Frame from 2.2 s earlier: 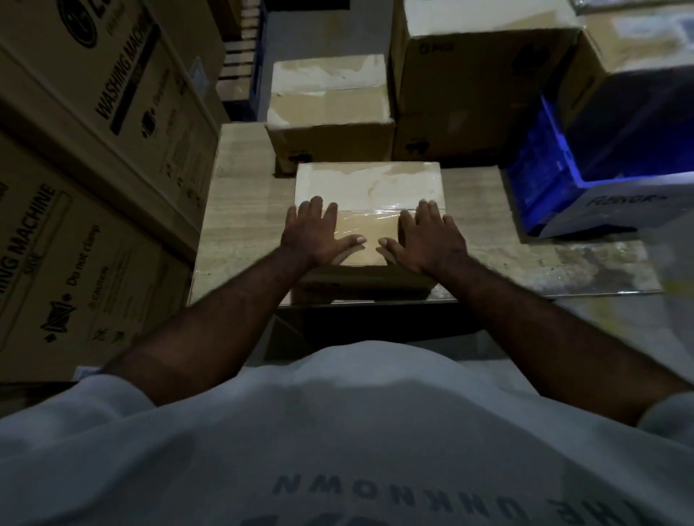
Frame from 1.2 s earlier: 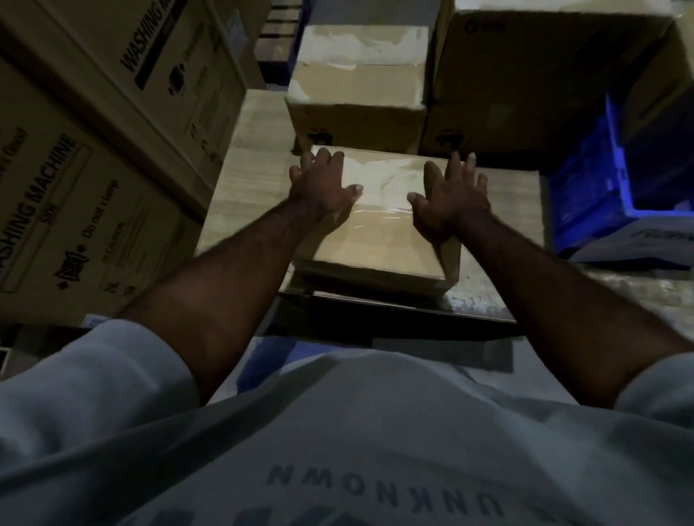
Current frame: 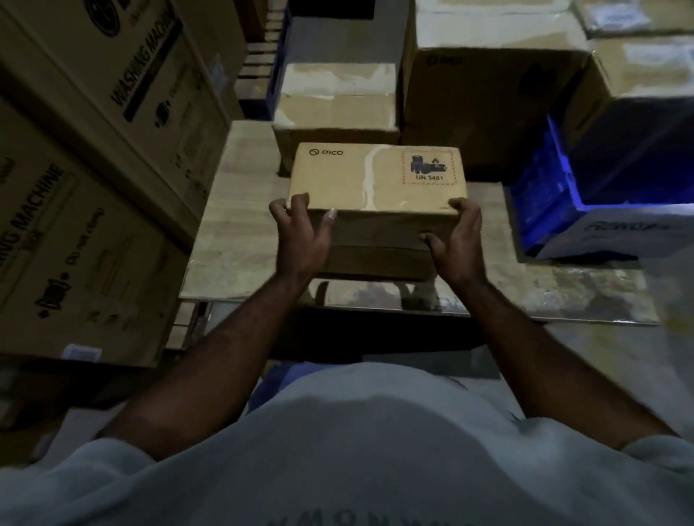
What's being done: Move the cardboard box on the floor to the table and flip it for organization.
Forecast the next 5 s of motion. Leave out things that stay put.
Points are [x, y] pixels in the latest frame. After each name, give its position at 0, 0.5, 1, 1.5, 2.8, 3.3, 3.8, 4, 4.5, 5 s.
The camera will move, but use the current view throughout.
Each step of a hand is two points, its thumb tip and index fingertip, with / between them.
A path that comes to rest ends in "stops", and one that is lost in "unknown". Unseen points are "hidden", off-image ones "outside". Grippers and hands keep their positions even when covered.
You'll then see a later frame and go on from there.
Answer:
small taped PICO cardboard box: [377, 206] [377, 214] [379, 211] [372, 211] [371, 206] [365, 222] stops
left hand: [332, 215]/[307, 202] [349, 234]/[320, 197] [351, 240]/[320, 203] [345, 171]/[323, 147] [328, 209]/[293, 178] [327, 276]/[309, 229] [353, 284]/[317, 229] [353, 261]/[319, 222] [349, 239]/[316, 201] [342, 198]/[311, 189]
right hand: [423, 238]/[453, 205] [405, 241]/[428, 203] [410, 235]/[426, 209] [407, 177]/[422, 153] [414, 203]/[451, 180] [404, 274]/[423, 239] [385, 286]/[407, 244] [386, 267]/[409, 236] [394, 231]/[420, 207] [410, 207]/[428, 195]

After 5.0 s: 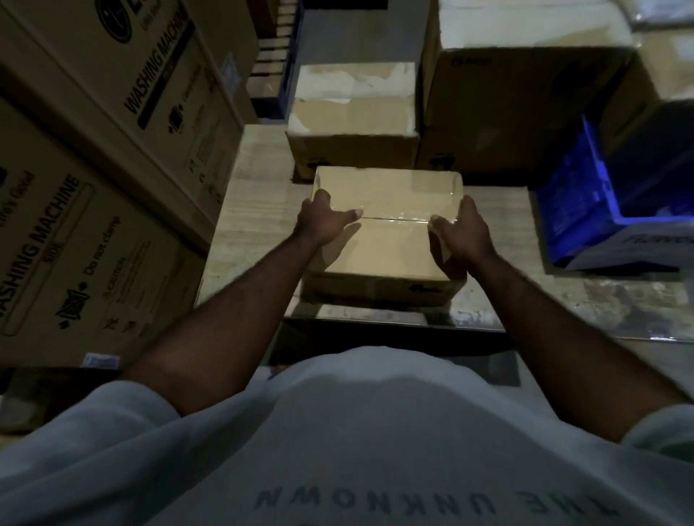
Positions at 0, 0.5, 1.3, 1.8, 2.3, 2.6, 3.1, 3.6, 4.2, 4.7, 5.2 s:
small taped PICO cardboard box: [387, 231] [394, 222] [397, 214] [398, 214] [396, 212] [395, 211] [393, 209] [376, 178] [415, 203] stops
left hand: [361, 210]/[328, 199] [333, 185]/[307, 179] [349, 254]/[332, 198] [349, 260]/[333, 204] [358, 205]/[348, 179] [353, 191]/[340, 166] [326, 216]/[310, 206] [357, 195]/[340, 127] [393, 251]/[403, 173] [401, 250]/[386, 163] [418, 215]/[389, 163]
right hand: [433, 218]/[452, 205] [457, 200]/[468, 190] [442, 251]/[453, 198] [445, 263]/[450, 211] [429, 203]/[444, 176] [427, 188]/[446, 155] [432, 201]/[465, 174] [462, 186]/[453, 196] [518, 165]/[483, 175] [424, 260]/[454, 189] [421, 230]/[455, 180]

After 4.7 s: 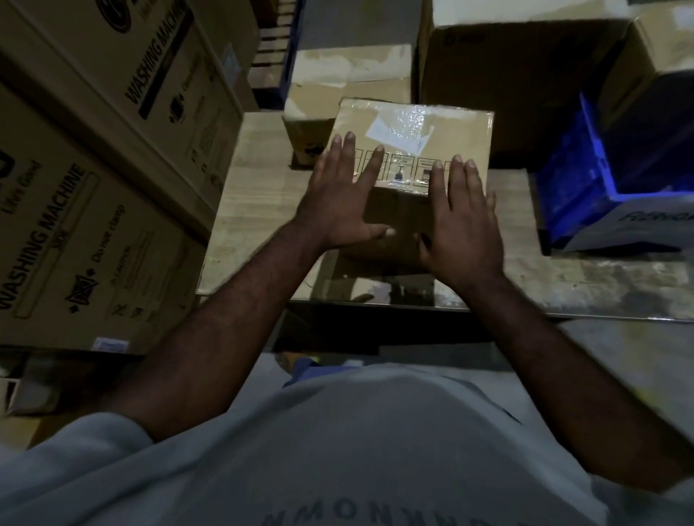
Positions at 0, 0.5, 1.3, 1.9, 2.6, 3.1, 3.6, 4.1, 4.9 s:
small taped PICO cardboard box: [408, 182] [409, 178] [404, 178] [406, 173] [390, 199] [386, 201] [389, 204] [388, 196] [407, 198]
left hand: [391, 228]/[375, 142] [407, 192]/[379, 142] [397, 140]/[378, 105] [370, 88]/[354, 123] [431, 222]/[427, 185] [385, 204]/[371, 170] [347, 196]/[309, 173] [336, 212]/[310, 192] [404, 232]/[434, 173]
right hand: [415, 238]/[443, 166] [410, 207]/[444, 157] [426, 141]/[462, 108] [477, 143]/[481, 131] [487, 159]/[460, 163] [435, 208]/[453, 177] [435, 208]/[454, 177] [457, 198]/[482, 175] [492, 197]/[460, 193]

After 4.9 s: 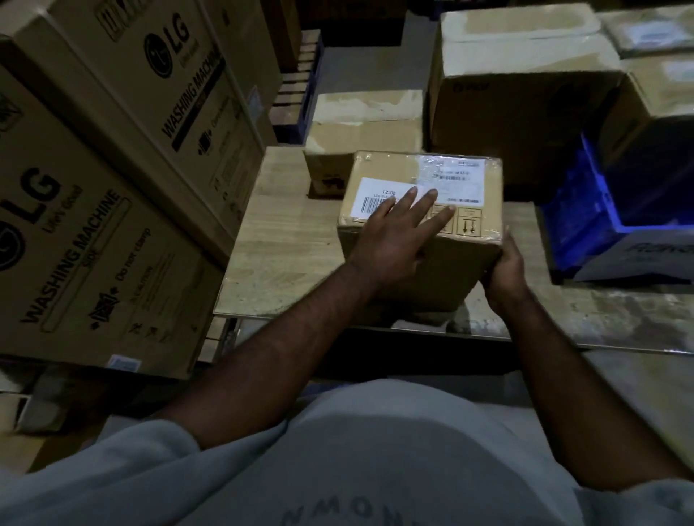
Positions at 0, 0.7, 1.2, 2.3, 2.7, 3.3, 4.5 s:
small taped PICO cardboard box: [421, 226] [423, 228] [425, 229] [428, 226] [445, 227] [426, 232] [333, 172]
left hand: [418, 257]/[447, 203] [420, 260]/[401, 193] [439, 206]/[413, 162] [415, 186]/[371, 148] [379, 163]/[356, 158] [388, 270]/[356, 231] [249, 204]/[235, 195]
right hand: [501, 226]/[470, 223] [432, 252]/[456, 207] [452, 198]/[464, 167] [480, 183]/[482, 172] [413, 252]/[445, 209] [421, 260]/[424, 239] [414, 200]/[416, 184]

